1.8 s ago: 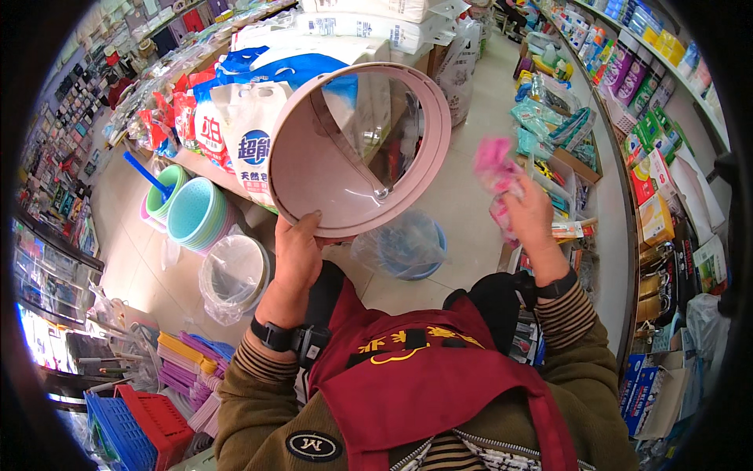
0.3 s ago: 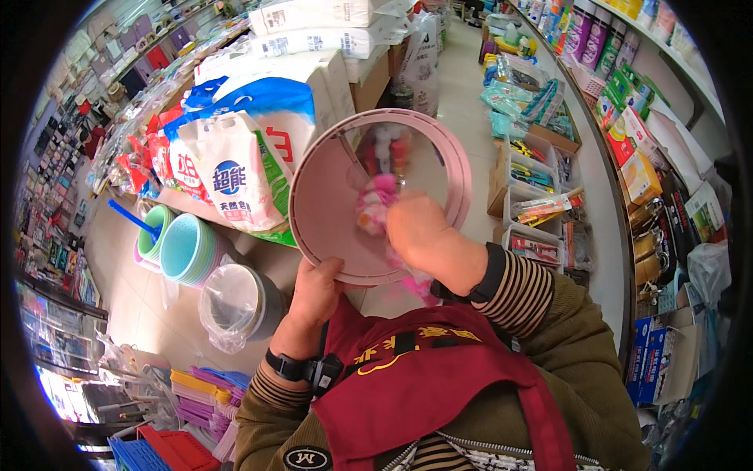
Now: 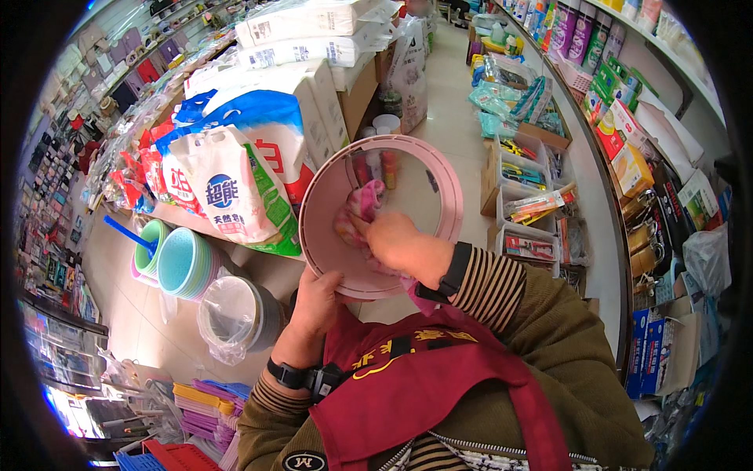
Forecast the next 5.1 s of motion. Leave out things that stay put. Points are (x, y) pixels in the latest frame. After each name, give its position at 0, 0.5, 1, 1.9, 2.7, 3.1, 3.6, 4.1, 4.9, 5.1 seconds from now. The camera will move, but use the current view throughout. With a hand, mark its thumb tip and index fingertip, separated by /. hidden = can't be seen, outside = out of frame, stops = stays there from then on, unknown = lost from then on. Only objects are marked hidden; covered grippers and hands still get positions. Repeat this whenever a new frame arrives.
pink dome lid with clear visor: (379, 214) (369, 220) (366, 222) (411, 197) (361, 206) (374, 212) (367, 214) (378, 237) (343, 189) (340, 199)
pink patterned cloth: (362, 214) (355, 218) (404, 226) (464, 282) (464, 252) (373, 221) (370, 213) (435, 239) (363, 244) (399, 246)
left hand: (341, 272)/(347, 253) (337, 274)/(346, 255) (325, 273)/(327, 245) (344, 265)/(319, 225) (274, 190)/(310, 174) (335, 203)/(358, 210) (366, 255)/(369, 240) (334, 262)/(340, 261) (273, 185)/(286, 173) (263, 196)/(277, 185)
right hand: (372, 239)/(358, 223) (345, 199)/(342, 183) (423, 221)/(420, 204) (492, 186)/(453, 184) (458, 234)/(453, 221) (383, 265)/(379, 242) (388, 246)/(387, 228) (430, 157)/(428, 156) (395, 266)/(381, 252) (421, 262)/(409, 251)

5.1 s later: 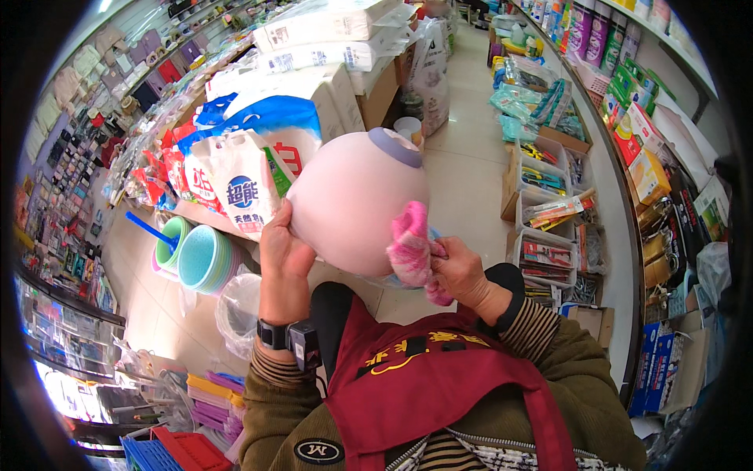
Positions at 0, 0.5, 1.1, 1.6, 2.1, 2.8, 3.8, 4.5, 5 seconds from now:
pink dome lid with clear visor: (356, 203) (361, 223) (359, 235) (350, 228) (361, 250) (382, 283) (362, 271) (338, 273) (367, 283)
pink patterned cloth: (413, 250) (445, 212) (458, 235) (404, 231) (469, 212) (418, 210) (452, 282) (406, 234) (412, 251)
left hand: (281, 198)/(296, 187) (295, 214)/(310, 202) (299, 237)/(309, 219) (278, 238)/(301, 220) (276, 258)/(300, 240) (324, 282)/(337, 271) (287, 291)/(303, 278) (237, 272)/(265, 299) (308, 338)/(271, 222)
right hand: (434, 265)/(423, 255) (460, 247)/(460, 220) (452, 167)/(451, 149) (426, 226)/(431, 200) (469, 212)/(468, 188) (424, 235)/(413, 218) (462, 273)/(455, 258) (430, 249)/(411, 221) (427, 250)/(427, 240)

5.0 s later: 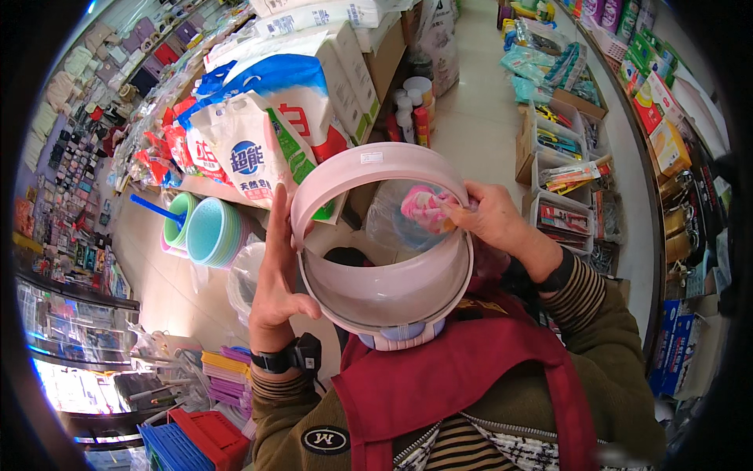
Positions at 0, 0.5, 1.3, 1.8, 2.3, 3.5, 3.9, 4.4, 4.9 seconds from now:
pink dome lid with clear visor: (382, 245) (384, 244) (388, 252) (384, 254) (383, 256) (397, 247) (375, 241) (375, 245) (373, 209)
pink patterned cloth: (429, 210) (440, 205) (424, 235) (421, 245) (424, 255) (340, 213) (487, 222) (400, 153) (480, 203)
left hand: (319, 308)/(275, 184) (367, 346)/(337, 262) (376, 334)/(368, 319) (357, 251)/(344, 229) (356, 210)/(345, 195) (357, 230)/(359, 218) (306, 251)/(317, 222) (323, 246)/(322, 232) (299, 238)/(306, 217)
right hand: (446, 209)/(445, 198) (452, 206)/(454, 186) (440, 229)/(439, 218) (439, 231)/(440, 232) (436, 247)/(438, 240) (396, 226)/(387, 205) (466, 176)/(469, 179) (424, 209)/(423, 194) (470, 155)/(468, 155)

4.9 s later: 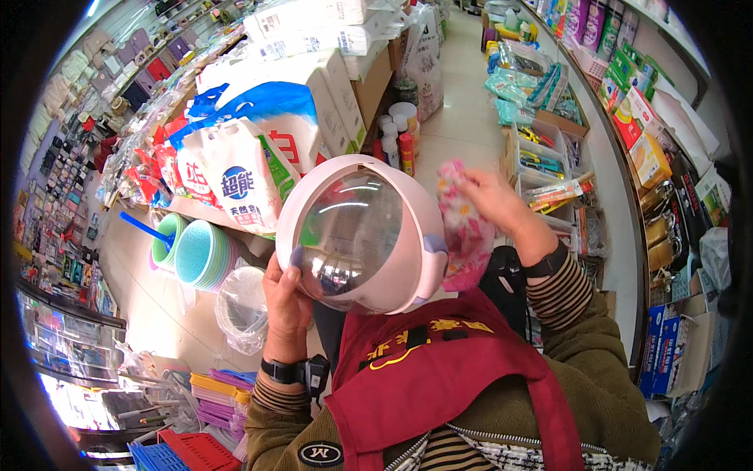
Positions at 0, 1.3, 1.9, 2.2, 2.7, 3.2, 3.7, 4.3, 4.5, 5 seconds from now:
pink dome lid with clear visor: (361, 235) (371, 274) (360, 247) (358, 242) (345, 193) (333, 196) (328, 195) (316, 198) (333, 199) (353, 235)
pink patterned cloth: (464, 227) (464, 277) (350, 193) (417, 181) (462, 227) (419, 258) (439, 243) (439, 173) (413, 164) (473, 206)
left hand: (291, 264)/(297, 243) (329, 300)/(359, 281) (344, 264)/(364, 239) (311, 241)/(333, 210) (266, 212)/(283, 166) (255, 216)/(269, 177) (244, 225)/(259, 182) (233, 237)/(244, 200) (249, 238)/(267, 200) (276, 276)/(291, 258)
right hand: (453, 181)/(452, 182) (438, 233)/(428, 239) (381, 226)/(361, 192) (428, 241)/(426, 200) (463, 237)/(457, 216) (413, 259)/(404, 246) (430, 275)/(422, 248) (448, 219)/(448, 190) (430, 196)/(432, 168) (471, 179)/(472, 169)

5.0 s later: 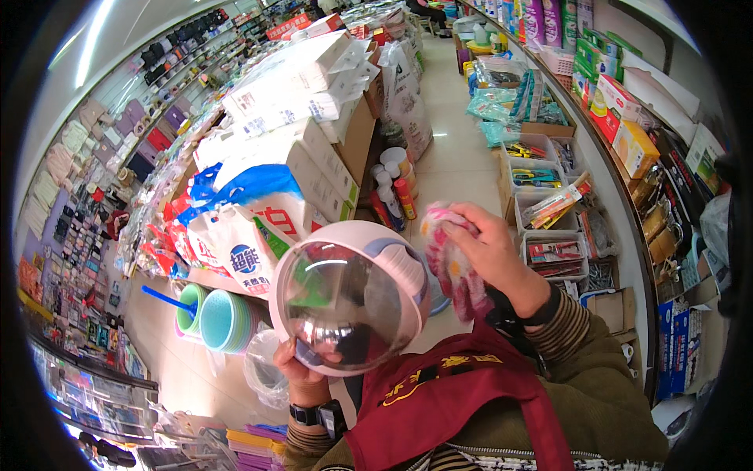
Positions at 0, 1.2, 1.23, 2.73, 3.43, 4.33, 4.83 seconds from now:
pink dome lid with clear visor: (349, 298) (380, 308) (383, 317) (412, 315) (411, 306) (405, 313) (399, 316)
pink patterned cloth: (451, 257) (412, 222) (395, 243) (389, 271) (401, 246) (466, 267) (461, 278)
left hand: (286, 342)/(297, 325) (364, 351)/(381, 331) (371, 350)/(387, 331) (409, 320)/(404, 314) (387, 328)/(385, 318) (356, 345)/(357, 334) (358, 300)/(364, 296)
right hand: (444, 231)/(444, 220) (409, 286)/(398, 272) (397, 312)/(384, 303) (387, 266)/(400, 261) (416, 234)/(414, 234) (416, 234)/(413, 245) (409, 244)/(419, 245)

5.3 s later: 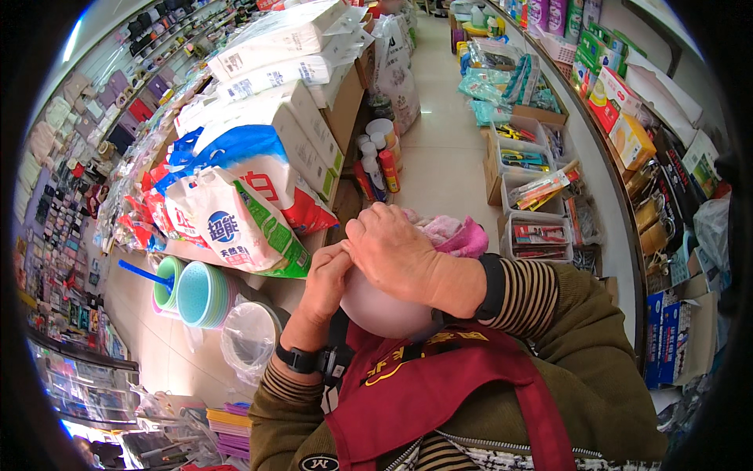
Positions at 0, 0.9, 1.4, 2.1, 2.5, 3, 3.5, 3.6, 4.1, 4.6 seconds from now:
pink dome lid with clear visor: (388, 294) (389, 281) (383, 283) (362, 240) (370, 242) (368, 260) (360, 269) (357, 266) (399, 218) (405, 230)
pink patterned cloth: (453, 235) (428, 256) (422, 261) (444, 288) (437, 295) (410, 218) (424, 232) (438, 291) (463, 274) (449, 273)
left hand: (359, 246)/(366, 261) (342, 269)/(338, 270) (326, 263)/(326, 270) (286, 251)/(296, 243) (299, 275)/(327, 250) (333, 263)/(349, 243) (315, 291)/(332, 270) (318, 299)/(335, 277) (402, 293)/(399, 291) (389, 292)/(380, 253)
right hand: (355, 237)/(364, 233) (420, 204)/(424, 207) (415, 199)/(414, 206) (429, 228)/(412, 244) (430, 227)/(411, 237) (420, 219)/(421, 204) (416, 215)/(419, 197) (433, 218)/(432, 214) (474, 229)/(455, 227) (457, 255)/(442, 237)

